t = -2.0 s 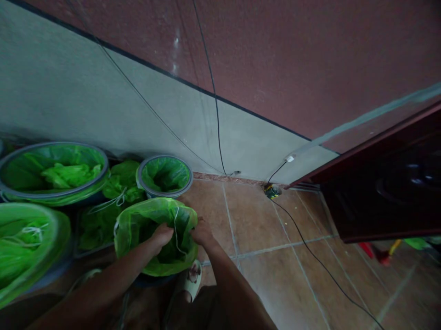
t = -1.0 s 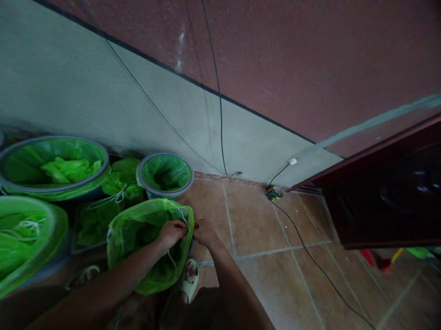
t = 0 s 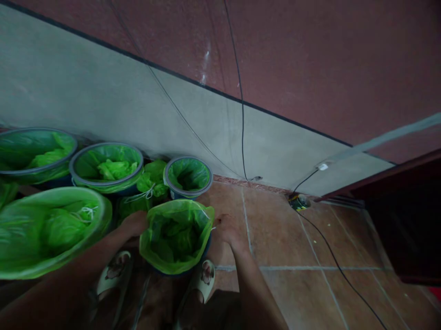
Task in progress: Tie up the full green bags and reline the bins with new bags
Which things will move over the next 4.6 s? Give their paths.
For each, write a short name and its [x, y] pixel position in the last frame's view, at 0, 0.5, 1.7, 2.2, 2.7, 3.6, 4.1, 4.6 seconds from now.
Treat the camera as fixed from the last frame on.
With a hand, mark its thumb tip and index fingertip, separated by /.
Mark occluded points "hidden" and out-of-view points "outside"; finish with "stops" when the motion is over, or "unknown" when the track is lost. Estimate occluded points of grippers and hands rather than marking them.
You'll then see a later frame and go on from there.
right hand: [216, 221]/[215, 227] [216, 197]/[212, 197] [201, 190]/[198, 179] [193, 190]/[194, 176] [199, 207]/[198, 208] unknown

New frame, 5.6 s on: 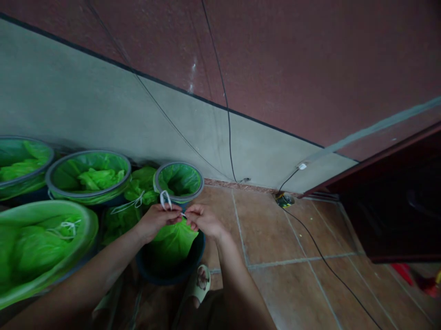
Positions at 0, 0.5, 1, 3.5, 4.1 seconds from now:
full green drawstring bag: [172, 242] [174, 243] [176, 244] [159, 247] [158, 168]
left hand: [183, 214]/[181, 212] [180, 217]/[187, 217] [182, 215]/[183, 209] [176, 206]/[168, 221] [114, 177]/[118, 172]

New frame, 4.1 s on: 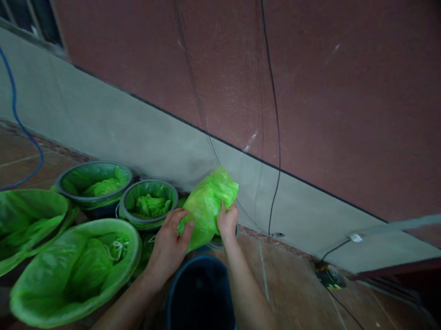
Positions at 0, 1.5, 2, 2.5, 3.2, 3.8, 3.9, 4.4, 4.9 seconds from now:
full green drawstring bag: [207, 207] [188, 203] stops
empty green plastic bag: hidden hidden hidden [215, 233] [209, 289] [228, 277] [227, 273] [231, 268] [226, 274]
left hand: [192, 222]/[190, 214] [209, 239]/[212, 234] [207, 239]/[211, 232] [199, 249]/[204, 228] unknown

